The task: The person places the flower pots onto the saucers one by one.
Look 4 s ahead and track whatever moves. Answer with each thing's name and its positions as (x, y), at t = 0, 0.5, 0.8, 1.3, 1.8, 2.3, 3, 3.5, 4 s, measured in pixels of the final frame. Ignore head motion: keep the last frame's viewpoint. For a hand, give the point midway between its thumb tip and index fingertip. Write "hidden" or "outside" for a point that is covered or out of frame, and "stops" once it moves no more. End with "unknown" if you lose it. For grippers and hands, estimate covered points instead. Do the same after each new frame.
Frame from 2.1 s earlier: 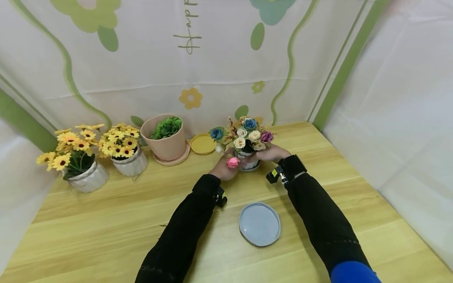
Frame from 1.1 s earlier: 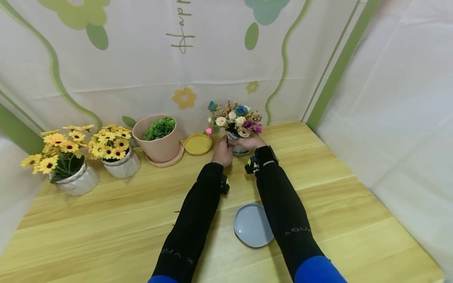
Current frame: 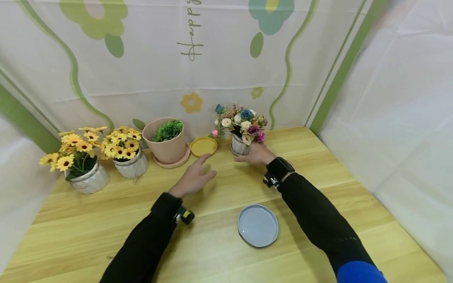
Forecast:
left hand: (212, 162) (138, 181) (116, 185) (104, 181) (112, 177) (123, 160) (130, 154) (130, 153) unknown
right hand: (241, 149) (221, 159) (212, 154) (206, 153) (202, 149) (199, 146) (198, 155) (200, 158) (201, 160)

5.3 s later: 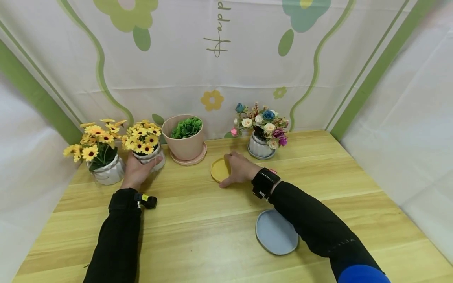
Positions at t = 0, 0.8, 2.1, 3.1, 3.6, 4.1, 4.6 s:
yellow saucer: (224, 171) (225, 183) (228, 200) (232, 207) stops
white pot of small yellow daisies: hidden (146, 148) (146, 148) (146, 147) (147, 149) (148, 152) (150, 156)
right hand: (221, 171) (222, 183) (225, 202) (228, 209) unknown

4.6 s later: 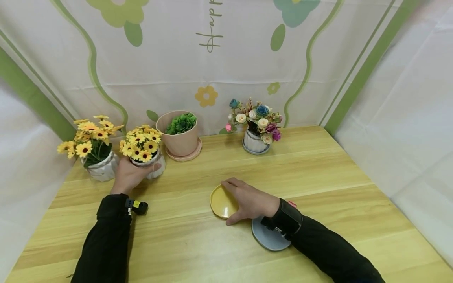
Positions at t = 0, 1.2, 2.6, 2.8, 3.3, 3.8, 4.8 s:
white pot of small yellow daisies: (144, 153) (161, 165) (190, 175) (192, 176) (196, 177) (196, 174) (229, 180)
left hand: (146, 154) (164, 167) (193, 180) (196, 180) (200, 181) (199, 180) (232, 187)

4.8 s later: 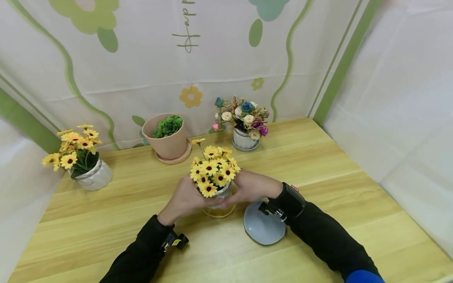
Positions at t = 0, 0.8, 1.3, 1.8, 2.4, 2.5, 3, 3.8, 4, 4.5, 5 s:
yellow saucer: (219, 204) (219, 204) (221, 205) hidden hidden hidden hidden (210, 177) (210, 174) (208, 167) (207, 161)
white pot of small yellow daisies: (216, 179) (222, 186) (222, 185) (221, 185) (219, 183) (218, 181) (214, 171) (210, 155) (209, 152) (207, 146) (206, 140)
left hand: (219, 186) (227, 191) (229, 193) (229, 195) (227, 195) (226, 194) (219, 183) (215, 167) (214, 164) (211, 158) (210, 152)
right hand: (215, 190) (220, 202) (219, 202) (222, 201) (218, 196) (217, 194) (213, 185) (217, 173) (218, 172) (216, 167) (213, 159)

